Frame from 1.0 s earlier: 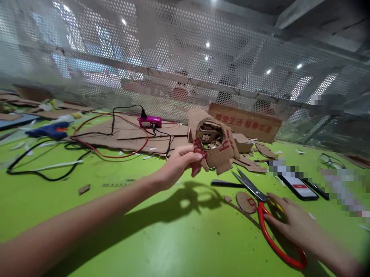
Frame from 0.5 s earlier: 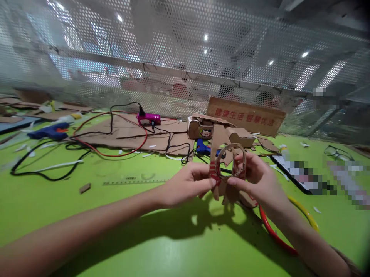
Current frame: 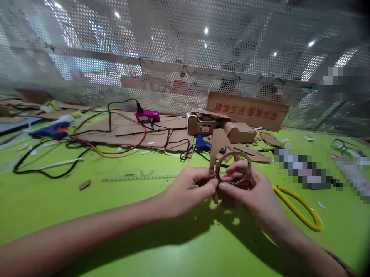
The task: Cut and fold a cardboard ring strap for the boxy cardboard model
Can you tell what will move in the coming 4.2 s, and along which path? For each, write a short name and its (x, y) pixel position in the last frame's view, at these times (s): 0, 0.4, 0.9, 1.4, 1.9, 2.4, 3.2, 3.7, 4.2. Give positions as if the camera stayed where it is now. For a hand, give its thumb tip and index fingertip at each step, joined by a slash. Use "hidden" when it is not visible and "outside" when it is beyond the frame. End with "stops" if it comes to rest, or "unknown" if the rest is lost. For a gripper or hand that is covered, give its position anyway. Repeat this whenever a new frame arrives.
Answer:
cardboard ring with tab: (233, 178) (235, 179) (253, 178) (270, 181) (246, 169) (228, 180) (217, 175) (211, 167) (213, 178)
red and yellow scissors: (280, 196) (280, 196) (280, 196) (280, 196) (280, 196) (280, 196) (308, 186) (298, 202) (284, 227)
cardboard offcut with curved notch: (219, 145) (214, 144) (237, 140) (247, 144) (248, 147) (249, 150) stops
left hand: (219, 182)/(219, 194) (220, 181)/(220, 197) (232, 169)/(228, 182) (251, 136)/(251, 138) (222, 168)/(228, 171) (232, 181)/(232, 172) (222, 167)/(222, 174) (219, 167)/(213, 174) (223, 182)/(230, 179)
right hand: (216, 186)/(228, 173) (218, 186)/(235, 179) (253, 167)/(256, 155) (261, 156)/(254, 159) (242, 155)/(237, 142) (242, 178)/(233, 161) (302, 197)/(304, 178) unknown

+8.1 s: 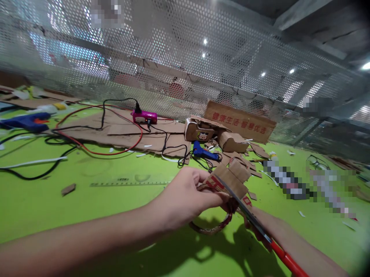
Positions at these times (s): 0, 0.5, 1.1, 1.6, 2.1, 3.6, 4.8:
cardboard ring with tab: (221, 194) (220, 191) (213, 179) (213, 184) (213, 196) (210, 197) (196, 207)
red and yellow scissors: hidden hidden (273, 204) (291, 210) (291, 210) (291, 210) (193, 149)
left hand: (233, 209)/(243, 210) (232, 198)/(241, 203) (231, 179)/(225, 168) (230, 195)/(226, 180) (231, 189)/(229, 190) (225, 184)/(218, 190) (191, 169)/(193, 177)

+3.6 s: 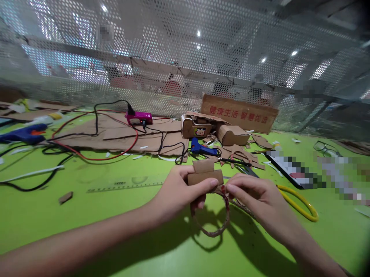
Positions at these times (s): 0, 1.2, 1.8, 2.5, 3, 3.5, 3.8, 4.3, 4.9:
cardboard ring with tab: (209, 194) (195, 205) (195, 205) (195, 205) (201, 198) (209, 187) (211, 182) (213, 182) (214, 185)
red and yellow scissors: (286, 199) (176, 146) (98, 157) (19, 168) (19, 168) (19, 168) hidden hidden hidden
small craft knife blade: hidden hidden (216, 177) (213, 174) (220, 177) (230, 181) (228, 179) (224, 181) (223, 185)
left hand: (220, 181)/(214, 187) (182, 168)/(186, 176) unknown
right hand: (229, 185)/(227, 198) (180, 161)/(185, 143) (220, 180)/(221, 177) (217, 179)/(216, 173) (225, 174)/(223, 176) (235, 185)/(235, 188) (232, 181)/(230, 184) (228, 186)/(230, 186) (234, 182)/(229, 186)

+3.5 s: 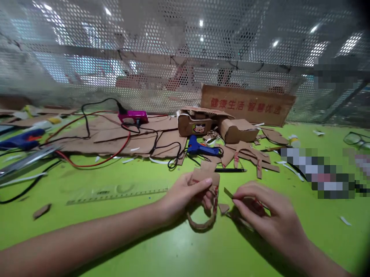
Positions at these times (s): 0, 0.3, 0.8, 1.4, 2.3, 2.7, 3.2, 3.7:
cardboard ring with tab: (204, 198) (206, 192) (208, 192) (209, 196) (212, 202) stops
small craft knife blade: (230, 194) (227, 189) (222, 192) (219, 199) (219, 214) (217, 213) (217, 212) hidden
left hand: (217, 180)/(212, 189) (214, 180)/(210, 189) (218, 191)/(217, 195) (221, 195)/(216, 202) (222, 199)/(213, 209) (221, 199)/(211, 214) (221, 202)/(214, 216) (219, 205)/(228, 214)
right hand: (237, 198)/(236, 204) (233, 192)/(230, 196) (228, 198)/(230, 199) (235, 195)/(227, 200) (234, 212)/(230, 208) (232, 209)/(228, 208) (232, 206)/(230, 211) unknown

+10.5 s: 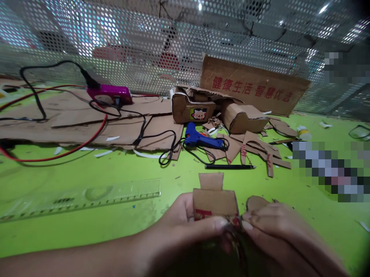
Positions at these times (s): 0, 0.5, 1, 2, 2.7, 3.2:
cardboard ring with tab: (216, 214) (217, 202) (215, 206) (222, 185) (212, 179) (208, 178)
small craft knife blade: hidden (237, 179) (245, 185) (245, 185) (241, 180) (240, 181)
left hand: (234, 219)/(231, 227) (231, 204)/(222, 205) (226, 196)/(217, 193) (226, 196)/(221, 179) (223, 189)/(214, 185) (220, 185)/(213, 184)

